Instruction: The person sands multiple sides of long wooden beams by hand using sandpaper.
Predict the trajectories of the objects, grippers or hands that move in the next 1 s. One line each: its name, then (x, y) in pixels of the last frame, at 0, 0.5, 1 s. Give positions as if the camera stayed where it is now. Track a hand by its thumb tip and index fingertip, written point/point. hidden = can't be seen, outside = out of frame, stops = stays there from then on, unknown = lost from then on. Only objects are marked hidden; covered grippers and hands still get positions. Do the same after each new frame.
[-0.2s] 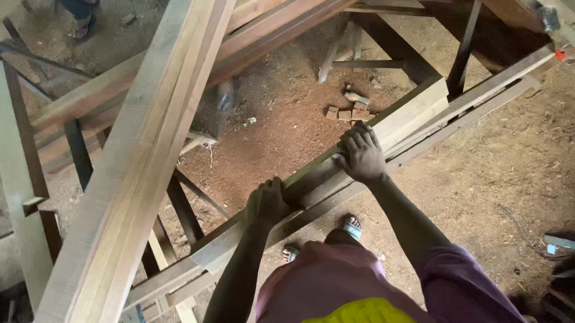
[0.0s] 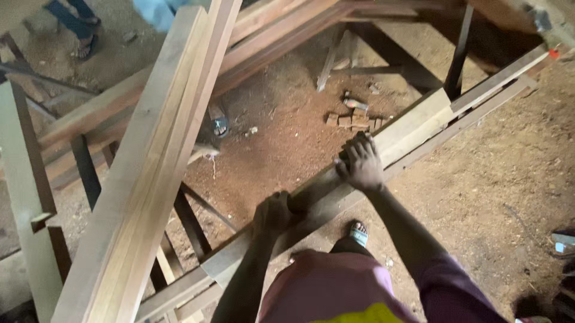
long pale wooden beam: (327, 188) (316, 197) (323, 194)
small piece of sandpaper: (354, 150) (328, 180) (357, 160)
left hand: (307, 211)/(288, 196) (291, 203)/(292, 188) (335, 198)/(313, 174)
right hand: (333, 160)/(343, 143) (318, 198)/(321, 173) (344, 177)/(345, 155)

